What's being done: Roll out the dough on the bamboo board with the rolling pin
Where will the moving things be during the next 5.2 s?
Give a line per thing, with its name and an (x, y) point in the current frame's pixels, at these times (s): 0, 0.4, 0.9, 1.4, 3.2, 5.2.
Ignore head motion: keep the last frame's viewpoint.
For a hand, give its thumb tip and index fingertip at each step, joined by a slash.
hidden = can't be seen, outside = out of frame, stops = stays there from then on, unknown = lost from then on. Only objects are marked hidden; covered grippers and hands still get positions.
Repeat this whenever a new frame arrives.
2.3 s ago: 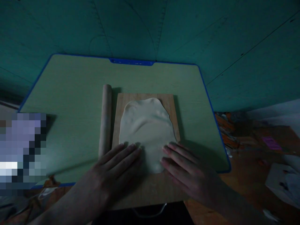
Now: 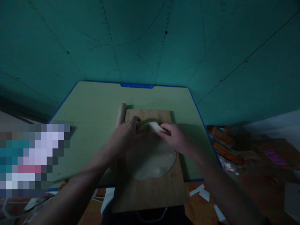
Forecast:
pale dough: (151, 153) (151, 154) (150, 153) (151, 157) (154, 155) (155, 158)
left hand: (145, 131)/(139, 125) (149, 129)/(143, 130) (144, 134)/(140, 131) (141, 150)/(150, 142) (143, 156)/(147, 142) (139, 155)/(147, 143)
right hand: (158, 132)/(163, 136) (159, 132)/(162, 135) (154, 135)/(153, 114) (157, 146)/(149, 139) (161, 136)/(154, 133) (165, 144)/(160, 134)

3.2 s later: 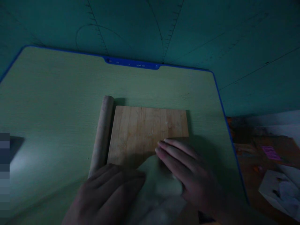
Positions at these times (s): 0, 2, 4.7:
pale dough: (156, 191) (156, 196) (156, 212)
left hand: (137, 202)/(145, 171) (130, 203)/(146, 177) unknown
right hand: (171, 167)/(157, 154) (175, 174)/(166, 153) (172, 199)/(155, 184)

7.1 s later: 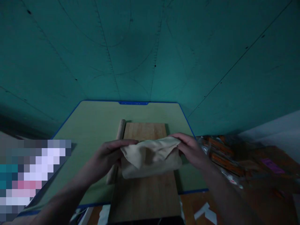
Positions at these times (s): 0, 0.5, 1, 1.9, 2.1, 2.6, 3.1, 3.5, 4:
pale dough: (151, 157) (148, 151) (151, 152) (150, 150) (142, 151) (144, 151) (146, 151) (146, 150) (147, 141)
left hand: (127, 148)/(137, 144) (137, 153)/(143, 149) (141, 150)/(143, 149) (132, 140)/(133, 135) (128, 142)/(130, 138) (141, 140)/(140, 141) (139, 150)/(145, 142) (140, 162)/(144, 147) (142, 147)/(142, 147)
right hand: (171, 142)/(163, 139) (158, 156)/(153, 153) (161, 158)/(157, 159) (154, 137)/(154, 130) (146, 131)/(144, 127) (149, 154)/(144, 148) (150, 161)/(146, 147) (154, 168)/(149, 152) (152, 135)/(151, 139)

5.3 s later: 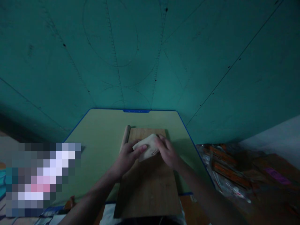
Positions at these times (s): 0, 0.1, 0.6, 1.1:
pale dough: (148, 148) (147, 150) (150, 170) (140, 173)
left hand: (148, 145)/(147, 148) (147, 146)/(147, 149) (152, 180)/(153, 169) (148, 178)/(150, 172)
right hand: (154, 137)/(151, 142) (152, 140)/(151, 146) (150, 157)/(154, 166) (133, 193)/(129, 161)

